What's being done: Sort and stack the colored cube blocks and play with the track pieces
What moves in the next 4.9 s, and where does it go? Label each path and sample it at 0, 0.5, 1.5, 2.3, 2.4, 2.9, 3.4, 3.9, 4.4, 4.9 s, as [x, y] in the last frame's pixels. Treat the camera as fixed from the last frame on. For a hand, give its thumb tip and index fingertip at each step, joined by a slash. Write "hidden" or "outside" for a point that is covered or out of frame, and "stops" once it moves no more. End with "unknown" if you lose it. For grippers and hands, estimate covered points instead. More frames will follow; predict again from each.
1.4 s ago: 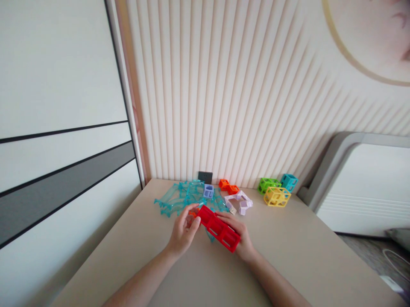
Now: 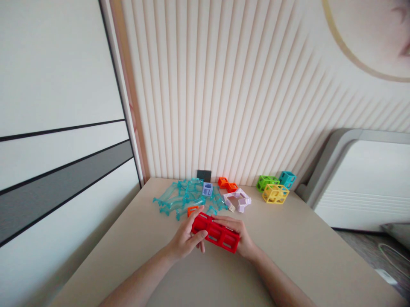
red cube block: [215, 233] [215, 233] [215, 233] [205, 210] [208, 213] [212, 219] [213, 220] [214, 217] [216, 216] [214, 219]
red cube block: [231, 240] [230, 241] [229, 242] [219, 210] [222, 214] [227, 221] [227, 221] [228, 218] [230, 216] [228, 221]
red cube block: [201, 224] [200, 224] [201, 223] [192, 210] [194, 213] [198, 218] stops
left hand: [205, 231]/[204, 207] [208, 234]/[204, 205] [208, 230]/[200, 202] [200, 212]/[191, 196] [203, 217]/[194, 198] [207, 224]/[200, 204] [207, 226]/[201, 206] [207, 227]/[195, 199] [206, 220]/[192, 195] [204, 223]/[195, 197]
right hand: [217, 240]/[212, 222] [217, 239]/[212, 222] [217, 238]/[213, 218] [227, 217]/[222, 214] [219, 226]/[216, 216] [218, 231]/[213, 223] [219, 231]/[214, 222] [223, 225]/[215, 216] [222, 224]/[217, 210] [219, 231]/[214, 219]

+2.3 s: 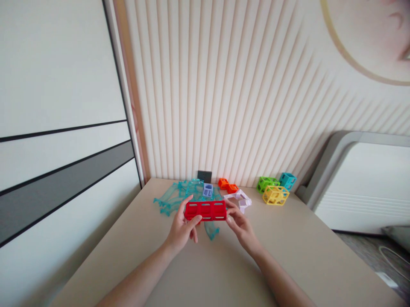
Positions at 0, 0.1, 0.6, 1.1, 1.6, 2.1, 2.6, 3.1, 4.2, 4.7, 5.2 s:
red cube block: [206, 211] [209, 214] [213, 220] [213, 220] [214, 218] [216, 217] [214, 220] [216, 218] [214, 217] [212, 220] [212, 220]
red cube block: [219, 211] [223, 215] [227, 222] [227, 222] [228, 219] [230, 217] [228, 222] [230, 218] [229, 219] [226, 222] [226, 221]
red cube block: [192, 211] [194, 214] [199, 218] [199, 219] [199, 216] [202, 217] [200, 218] [202, 217] [201, 214] [198, 218] [198, 218]
left hand: [200, 213]/[191, 196] [204, 217]/[195, 199] [208, 225]/[201, 205] [208, 227]/[201, 206] [208, 227]/[195, 199] [206, 220]/[193, 195] [205, 223]/[196, 198] [207, 224]/[199, 198] [203, 219]/[197, 197] [204, 217]/[198, 200] [206, 219]/[200, 201]
right hand: [227, 218]/[223, 214] [219, 227]/[216, 216] [219, 231]/[214, 223] [219, 231]/[214, 223] [224, 226]/[215, 217] [223, 224]/[217, 210] [219, 231]/[214, 220] [223, 225]/[217, 214] [225, 227]/[219, 206] [219, 230]/[212, 220] [219, 226]/[212, 220]

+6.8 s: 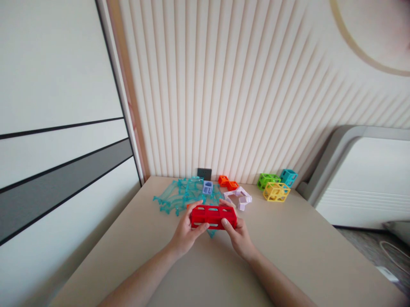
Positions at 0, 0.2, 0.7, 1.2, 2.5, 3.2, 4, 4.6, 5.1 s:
red cube block: [213, 217] [214, 217] [214, 215] [222, 212] [219, 218] [258, 195] [302, 195] stops
red cube block: [228, 217] [228, 217] [229, 211] [232, 202] [226, 208] [274, 191] [306, 189] stops
red cube block: [199, 216] [198, 216] [200, 218] [213, 222] [213, 228] [245, 197] [298, 202] [295, 200] [295, 200]
left hand: [207, 223]/[201, 202] [207, 223]/[200, 201] [205, 228]/[200, 203] [211, 244]/[224, 229] [215, 230]/[213, 214] [211, 231]/[213, 213] [213, 238]/[221, 229] [192, 208]/[196, 201] [192, 215]/[198, 204]
right hand: [224, 219]/[216, 213] [224, 219]/[215, 214] [227, 218]/[220, 213] [233, 207]/[238, 192] [229, 216]/[232, 196] [246, 202]/[252, 196] [295, 200]/[306, 198] [287, 199]/[298, 188] [210, 191]/[208, 182]

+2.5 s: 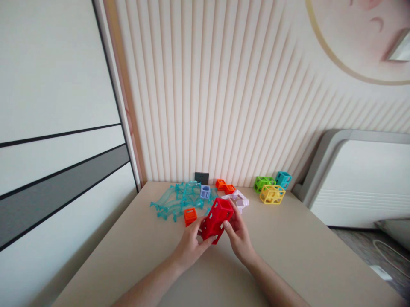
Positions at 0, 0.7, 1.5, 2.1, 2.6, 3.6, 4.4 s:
red cube block: [216, 222] [254, 198] [297, 197] [293, 195] stops
red cube block: [222, 211] [268, 194] [300, 190] [297, 189] stops
red cube block: [210, 233] [241, 200] [293, 203] [289, 202] stops
orange cube block: [229, 188] [229, 188] [229, 188] [229, 188] [229, 188] [229, 182] [228, 177]
left hand: [213, 235]/[210, 218] [208, 236]/[210, 217] [211, 242]/[219, 233] [190, 213]/[193, 206] [190, 220]/[196, 208] [192, 222]/[196, 211] [192, 217]/[194, 207]
right hand: [226, 220]/[229, 199] [243, 205]/[248, 199] [291, 202]/[301, 199] [282, 201]/[292, 190] [207, 195]/[205, 187] [229, 184]/[228, 179] [229, 172]/[229, 171]

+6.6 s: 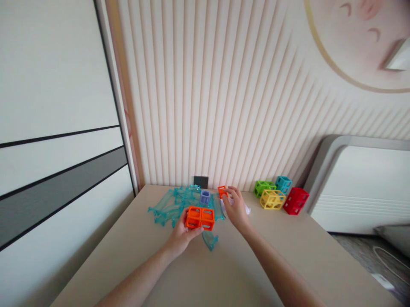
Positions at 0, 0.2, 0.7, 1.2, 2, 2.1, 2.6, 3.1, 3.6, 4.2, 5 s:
orange cube block: [193, 217] [193, 217] [194, 217] [194, 216] [188, 211] [187, 212] [191, 206] [188, 205] [184, 204] [196, 203] [206, 207]
orange cube block: [208, 219] [207, 218] [207, 219] [206, 219] [201, 213] [201, 215] [201, 215] [199, 213] [196, 210] [199, 219] [205, 223]
orange cube block: [222, 192] [222, 192] [220, 187] [218, 182] [221, 217] [221, 219] [213, 224] [211, 222] [217, 225] [202, 235] [205, 240]
left hand: [203, 227]/[197, 212] [203, 227]/[196, 212] [203, 227]/[197, 212] [201, 225]/[196, 208] [197, 219]/[192, 209] [197, 220]/[192, 207] [195, 221]/[193, 205] [196, 215]/[191, 207] [192, 214]/[190, 206] [194, 216]/[195, 207] [204, 231]/[202, 210]
right hand: [225, 195]/[221, 191] [225, 193]/[223, 183] [215, 194]/[215, 189] [217, 190]/[215, 191] [224, 216]/[221, 207] [223, 216]/[220, 209] [216, 222]/[211, 212] [208, 230]/[212, 211] [212, 229]/[220, 222] [205, 241]/[207, 215] [209, 229]/[209, 213]

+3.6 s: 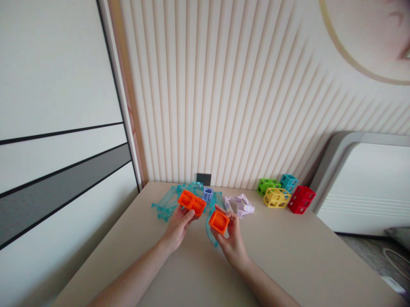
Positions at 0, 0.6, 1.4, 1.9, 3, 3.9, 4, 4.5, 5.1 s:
orange cube block: [186, 200] [199, 200] [208, 203] [212, 201] [220, 207] [210, 214] [208, 215] [213, 234] [201, 214]
orange cube block: [198, 206] [201, 215] [208, 220] [210, 218] [212, 222] [209, 231] [208, 231] [207, 228] [207, 224]
orange cube block: [219, 222] [204, 231] [207, 236] [209, 232] [206, 237] [208, 244] [207, 242] [209, 236] [212, 230]
left hand: [194, 210]/[193, 202] [196, 212]/[197, 203] [207, 228]/[204, 206] [207, 227]/[204, 206] [207, 226]/[207, 209] [207, 226]/[208, 212] [207, 227]/[208, 215] [208, 241]/[208, 220] [206, 228]/[198, 211]
right hand: [214, 226]/[222, 219] [207, 237]/[210, 212] [211, 226]/[212, 210] [215, 224]/[214, 207] [222, 218]/[214, 212] [215, 225]/[210, 214] [214, 229]/[209, 214] [218, 242]/[213, 218] [204, 236]/[209, 212]

